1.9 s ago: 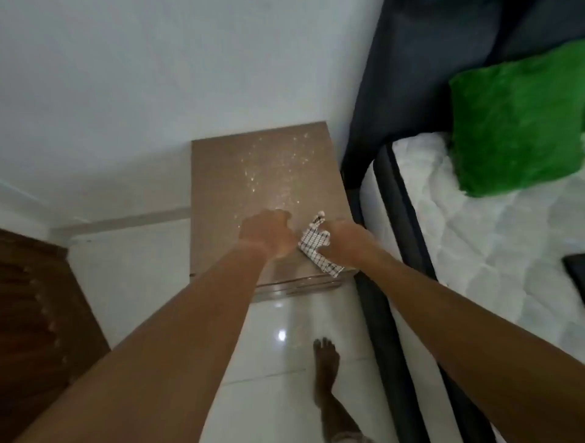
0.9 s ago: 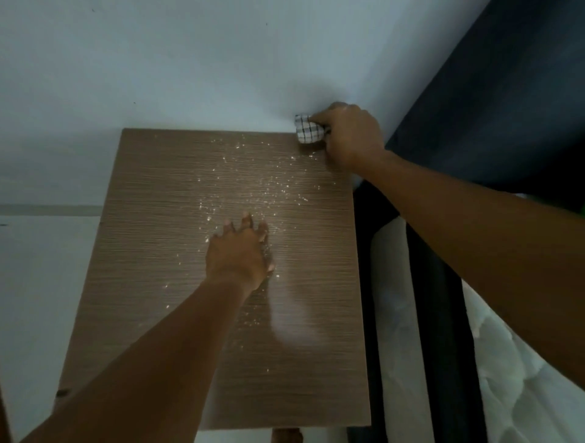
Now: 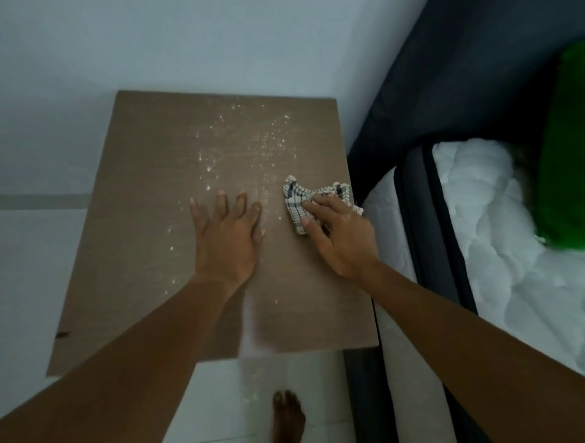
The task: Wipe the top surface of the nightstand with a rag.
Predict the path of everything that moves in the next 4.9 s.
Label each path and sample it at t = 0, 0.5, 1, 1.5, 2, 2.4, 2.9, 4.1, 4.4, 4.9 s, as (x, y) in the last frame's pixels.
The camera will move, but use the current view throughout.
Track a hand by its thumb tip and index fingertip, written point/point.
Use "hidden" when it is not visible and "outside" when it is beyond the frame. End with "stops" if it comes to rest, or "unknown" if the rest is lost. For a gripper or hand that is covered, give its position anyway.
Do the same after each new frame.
checkered rag: (311, 200) (308, 320) (322, 284) (324, 320) (314, 240) (297, 70) (276, 96) (242, 336) (234, 325) (274, 139)
left hand: (263, 223)/(257, 199) (258, 307)/(263, 277) (263, 302)/(266, 272) (263, 305)/(266, 276) (248, 271)/(254, 237) (237, 168)/(232, 171) (230, 163)/(215, 168) (211, 281)/(206, 258) (205, 275)/(204, 257) (218, 190)/(215, 187)
right hand: (307, 217)/(305, 204) (309, 343)/(305, 326) (340, 295)/(335, 285) (318, 358)/(318, 330) (325, 242)/(318, 218) (306, 74)/(303, 60) (276, 108)/(269, 99) (243, 365)/(233, 331) (241, 347)/(228, 318) (269, 145)/(275, 121)

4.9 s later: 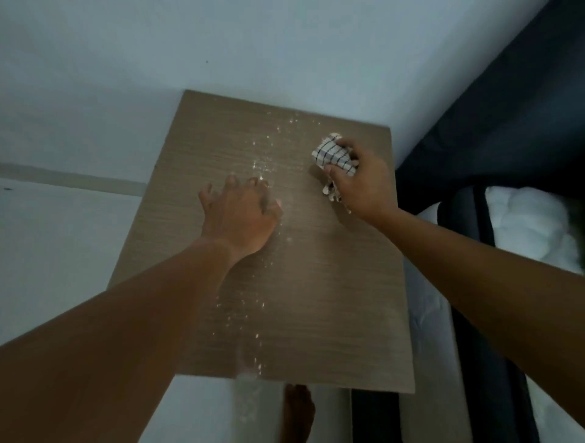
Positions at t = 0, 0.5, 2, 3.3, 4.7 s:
checkered rag: (335, 158) (296, 115) (220, 272) (190, 236) (194, 98)
left hand: (275, 199)/(268, 195) (273, 168)/(264, 165) (172, 269)/(188, 255) (145, 239)/(151, 226) (139, 218)/(138, 211)
right hand: (329, 163)/(338, 140) (293, 121)/(295, 107) (231, 280)/(228, 239) (196, 264)/(183, 240) (198, 94)/(193, 86)

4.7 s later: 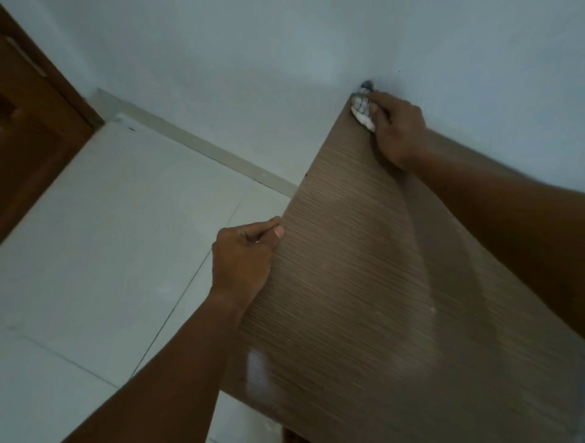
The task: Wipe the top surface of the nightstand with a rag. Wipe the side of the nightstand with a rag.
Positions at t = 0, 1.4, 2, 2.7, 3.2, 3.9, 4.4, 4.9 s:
checkered rag: (364, 107) (360, 429) outside outside outside (258, 431) (288, 431) (252, 370)
left hand: (279, 229)/(277, 218) outside/(278, 421) outside outside/(370, 436) outside/(369, 423) outside/(239, 380) (137, 438)/(195, 363) outside/(188, 381)
right hand: (374, 104)/(367, 93) outside/(336, 428) outside (525, 420)/(541, 394) outside (234, 442)/(257, 410) (270, 430)/(270, 420) (243, 382)/(217, 366)

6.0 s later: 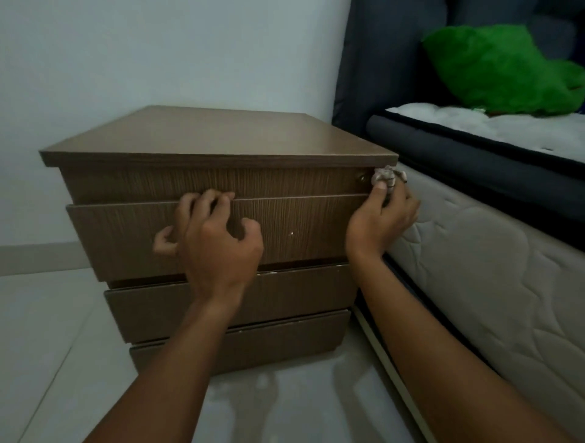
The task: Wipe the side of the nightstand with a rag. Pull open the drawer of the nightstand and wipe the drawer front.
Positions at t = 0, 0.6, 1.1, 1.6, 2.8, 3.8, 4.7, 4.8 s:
checkered rag: (388, 177) (309, 189) (395, 178) (144, 205) (176, 196) (361, 242) (388, 225) (378, 254)
wooden drawer: (233, 235) (245, 244) (246, 256) (249, 258) (246, 258) (251, 254) (246, 259) (247, 259)
left hand: (244, 219)/(233, 200) (213, 243)/(223, 193) (224, 256)/(215, 198) outside/(80, 227) (120, 220)/(152, 219) (288, 226)/(250, 202) (293, 232)/(245, 206) (293, 242)/(244, 202)
right hand: (384, 185)/(383, 177) (274, 200)/(265, 190) (374, 202)/(380, 176) (100, 225)/(89, 209) (162, 223)/(167, 196) (331, 254)/(359, 227) (375, 232)/(404, 213) (368, 259)/(395, 247)

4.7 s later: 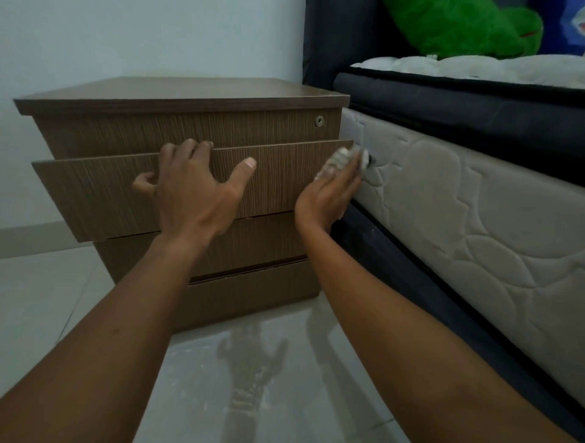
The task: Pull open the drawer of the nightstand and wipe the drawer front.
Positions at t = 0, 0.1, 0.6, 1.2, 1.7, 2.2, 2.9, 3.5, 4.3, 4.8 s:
checkered rag: (344, 162) (339, 191) (334, 212) (324, 205) (319, 208) (323, 202) (189, 231) (102, 257) (233, 275) (322, 228)
wooden drawer: (219, 247) (219, 247) (219, 247) (219, 247) (221, 244) (229, 254) (245, 255) (245, 255) (237, 255) (215, 259)
left hand: (249, 158)/(210, 146) (250, 168)/(208, 142) (235, 233)/(200, 174) (207, 258)/(189, 227) (219, 254)/(191, 206) (222, 251)/(188, 208) (84, 242)/(86, 253) outside/(49, 257) (143, 280)/(130, 242) (236, 264)/(222, 233)
right hand: (332, 168)/(357, 150) (330, 196)/(354, 184) (337, 215)/(349, 201) (330, 210)/(336, 194) (323, 210)/(327, 193) (325, 205)/(327, 195) (164, 231)/(175, 237) (85, 300)/(69, 290) (248, 292)/(230, 279) (328, 236)/(340, 217)

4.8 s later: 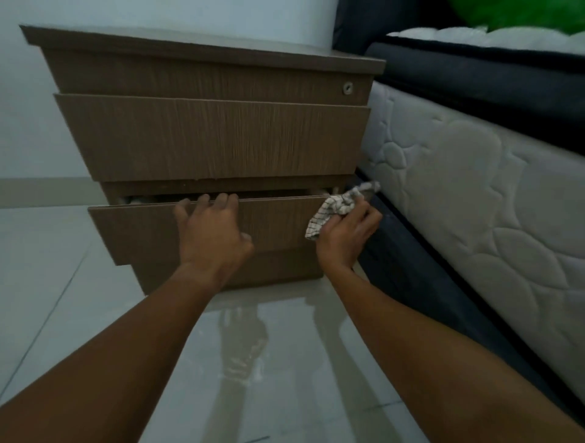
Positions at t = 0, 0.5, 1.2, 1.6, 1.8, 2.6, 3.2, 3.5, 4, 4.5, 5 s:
checkered rag: (336, 207) (285, 236) (275, 192) (241, 190) (234, 193) (108, 199) (198, 213) (139, 215) (214, 243) (330, 220) (331, 237)
wooden drawer: (222, 227) (233, 226) (244, 226) (254, 229) (250, 224) (239, 223) (243, 223) (238, 223) (238, 221) (235, 215) (237, 213)
left hand: (244, 234)/(233, 200) (236, 231)/(236, 192) (167, 217)/(173, 193) (116, 210)/(113, 206) (120, 205)/(100, 197) (106, 231)/(94, 212) (71, 210)/(98, 204) (51, 191)/(113, 207) (121, 209)/(99, 213) (237, 220)/(196, 199) (232, 269)/(212, 240)
right hand: (342, 216)/(357, 198) (301, 242)/(313, 240) (282, 189)/(291, 172) (252, 180)/(258, 175) (246, 180)/(254, 180) (112, 179)/(125, 178) (207, 229)/(192, 213) (153, 259)/(116, 238) (220, 268)/(216, 265) (342, 218)/(333, 212) (339, 243)/(342, 234)

